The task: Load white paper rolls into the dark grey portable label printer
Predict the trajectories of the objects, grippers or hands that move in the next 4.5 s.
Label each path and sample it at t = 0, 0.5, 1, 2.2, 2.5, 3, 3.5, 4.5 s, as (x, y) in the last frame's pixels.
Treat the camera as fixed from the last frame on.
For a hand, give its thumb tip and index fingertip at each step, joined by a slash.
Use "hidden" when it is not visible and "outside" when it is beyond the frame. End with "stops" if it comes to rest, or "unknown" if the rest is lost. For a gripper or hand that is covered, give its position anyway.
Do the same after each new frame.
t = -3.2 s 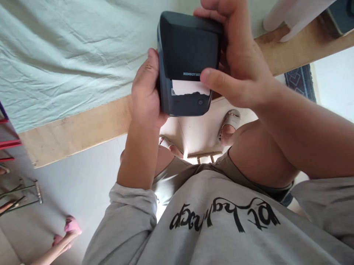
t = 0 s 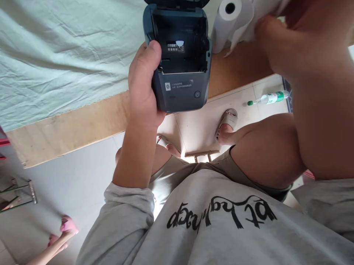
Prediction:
dark grey portable label printer: (179, 60) (179, 62) (181, 64) (184, 66) (186, 65) (179, 60) (176, 51) (181, 57)
thin white paper roll with wide black core: hidden (254, 10) hidden (186, 66) (189, 89) (183, 85) (180, 86) (183, 57)
left hand: (147, 37)/(170, 53) (151, 34)/(171, 52) (156, 35)/(172, 51) (180, 78)/(166, 23) (179, 77)/(164, 21) (168, 48)/(173, 40) (148, 39)/(165, 16) (149, 44)/(169, 34)

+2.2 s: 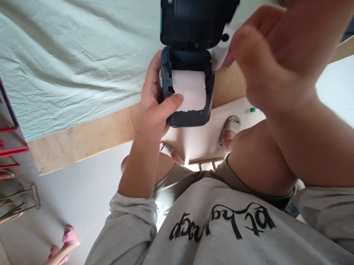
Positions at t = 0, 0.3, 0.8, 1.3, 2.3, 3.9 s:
dark grey portable label printer: (187, 85) (189, 85) (183, 80) (180, 74) (185, 81) (187, 80)
thin white paper roll with wide black core: (189, 85) (192, 104) (186, 101) (184, 101) (187, 78) (271, 8)
left hand: (184, 95)/(172, 53) (183, 96)/(170, 52) (173, 74)/(178, 66) (157, 67)/(172, 49) (158, 70)/(174, 62) (163, 68)/(178, 62)

